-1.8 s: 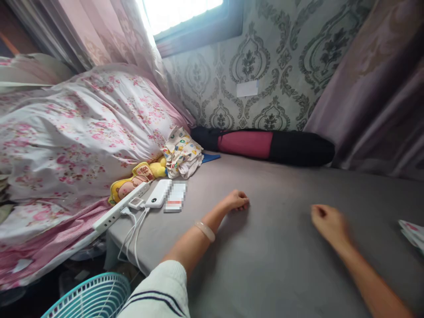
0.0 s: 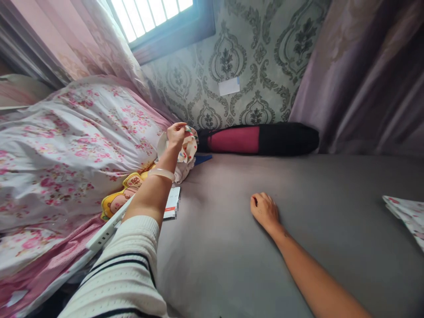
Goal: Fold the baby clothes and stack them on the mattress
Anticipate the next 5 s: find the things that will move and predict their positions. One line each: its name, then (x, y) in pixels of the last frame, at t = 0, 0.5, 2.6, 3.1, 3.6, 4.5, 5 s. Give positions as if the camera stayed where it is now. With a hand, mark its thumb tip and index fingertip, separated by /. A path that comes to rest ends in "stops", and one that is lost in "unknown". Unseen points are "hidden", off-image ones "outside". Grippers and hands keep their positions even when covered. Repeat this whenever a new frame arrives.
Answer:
white baby shirt with colorful letter print: (186, 147) (230, 154) (272, 125) (289, 138) (272, 176) (271, 143) (274, 150)
left hand: (185, 127)/(186, 123) (230, 130)/(231, 122) unknown
right hand: (254, 199)/(252, 201) (255, 198)/(251, 199) (331, 78)/(333, 82) (336, 83)/(336, 89) (329, 113)/(327, 114) (328, 89)/(328, 100) (375, 99)/(361, 104)

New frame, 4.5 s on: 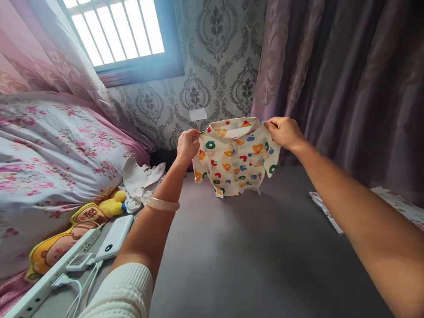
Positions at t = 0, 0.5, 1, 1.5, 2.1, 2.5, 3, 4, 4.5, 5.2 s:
white baby shirt with colorful letter print: (236, 159) (238, 169) (235, 207) (239, 234) (236, 232) (236, 234) (237, 236) (235, 226) (233, 226) (234, 222)
left hand: (198, 136)/(201, 135) (186, 143)/(189, 139) (166, 139)/(169, 138) (205, 180)/(207, 182) (210, 182)/(211, 182) (211, 184)/(211, 187) (218, 185)/(218, 184) (191, 189)/(192, 190) (192, 190)/(189, 190) (190, 233)/(182, 243)
right hand: (261, 124)/(263, 131) (279, 134)/(276, 134) (276, 132)/(278, 134) (254, 179)/(255, 182) (251, 186)/(251, 186) (249, 185)/(250, 187) (242, 185)/(242, 184) (272, 189)/(272, 188) (277, 192)/(280, 192) (276, 233)/(290, 248)

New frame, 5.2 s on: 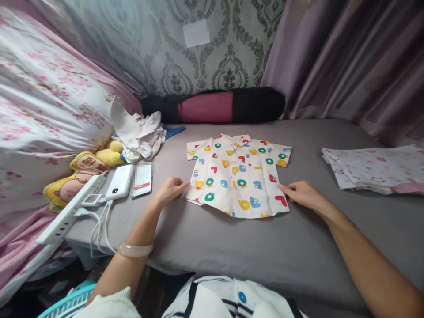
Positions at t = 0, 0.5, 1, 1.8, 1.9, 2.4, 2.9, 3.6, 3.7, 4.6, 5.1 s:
left hand: (191, 183)/(183, 190) (189, 193)/(179, 200) (215, 174)/(217, 173) (257, 195)/(248, 177) (257, 194)/(249, 177) (252, 189)/(246, 173) (252, 188)/(245, 173) (225, 179)/(217, 168) (226, 179)/(217, 168) (232, 183)/(226, 171) (229, 185)/(222, 172)
right hand: (277, 186)/(287, 198) (275, 199)/(291, 206) (256, 182)/(253, 178) (246, 150)/(249, 144) (250, 145)/(250, 142) (249, 140)/(249, 140) (248, 143)/(249, 139) (205, 148)/(208, 143) (204, 146)/(207, 140) (251, 178)/(249, 168) (244, 192)/(242, 176)

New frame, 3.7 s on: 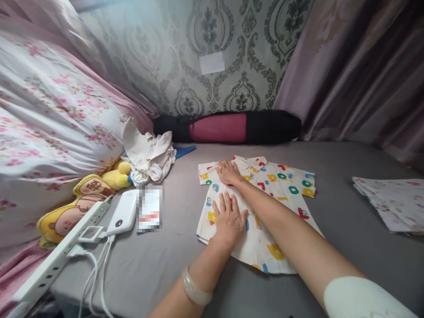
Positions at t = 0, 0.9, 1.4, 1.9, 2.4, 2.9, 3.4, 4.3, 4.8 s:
left hand: (246, 211)/(234, 196) (257, 219)/(245, 201) (253, 222)/(241, 202) (244, 223)/(235, 205) (230, 215)/(220, 200) (274, 198)/(268, 203) (327, 192)/(317, 187) (295, 169)/(297, 171) (273, 170)/(273, 170)
right hand: (218, 168)/(220, 162) (278, 213)/(272, 198) (273, 232)/(266, 209) (265, 252)/(254, 224) (308, 218)/(296, 209) (314, 217)/(314, 221) (314, 221)/(315, 225) (303, 221)/(298, 216) (292, 223)/(287, 213)

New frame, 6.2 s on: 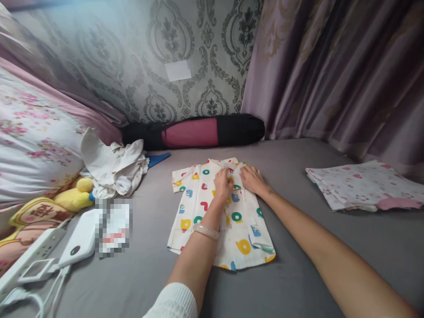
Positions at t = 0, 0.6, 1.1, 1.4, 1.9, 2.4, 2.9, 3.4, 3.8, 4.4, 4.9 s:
left hand: (230, 181)/(229, 168) (230, 182)/(236, 176) (218, 178)/(221, 170) (217, 178)/(217, 171) (209, 197)/(207, 191) (204, 209)/(197, 197) (204, 210)/(197, 197) (204, 209)/(197, 197) (205, 208)/(195, 197) (180, 205)/(180, 206) (180, 210)/(176, 212)
right hand: (241, 175)/(239, 172) (245, 167)/(241, 165) (227, 168)/(230, 161) (226, 170)/(230, 163) (226, 175)/(229, 168) (226, 175)/(229, 169) (221, 168)/(227, 163) (202, 171)/(206, 163) unknown

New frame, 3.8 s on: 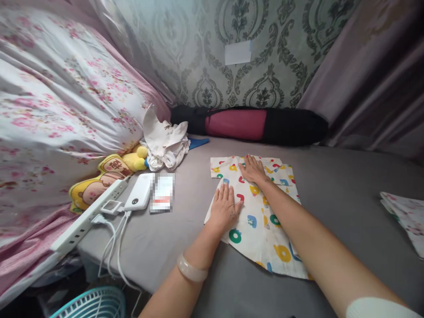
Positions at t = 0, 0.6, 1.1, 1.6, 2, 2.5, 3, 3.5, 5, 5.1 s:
white baby shirt with colorful letter print: (260, 212) (257, 208) (257, 208) (262, 213) (268, 217) (269, 216) stops
left hand: (242, 202)/(232, 188) (219, 192)/(217, 192) (217, 196)/(213, 197) (228, 196)/(224, 202) (231, 187)/(232, 200) (231, 196)/(232, 198) (246, 211)/(246, 199) (241, 186)/(249, 180) (262, 213)/(250, 195) (261, 211)/(250, 195)

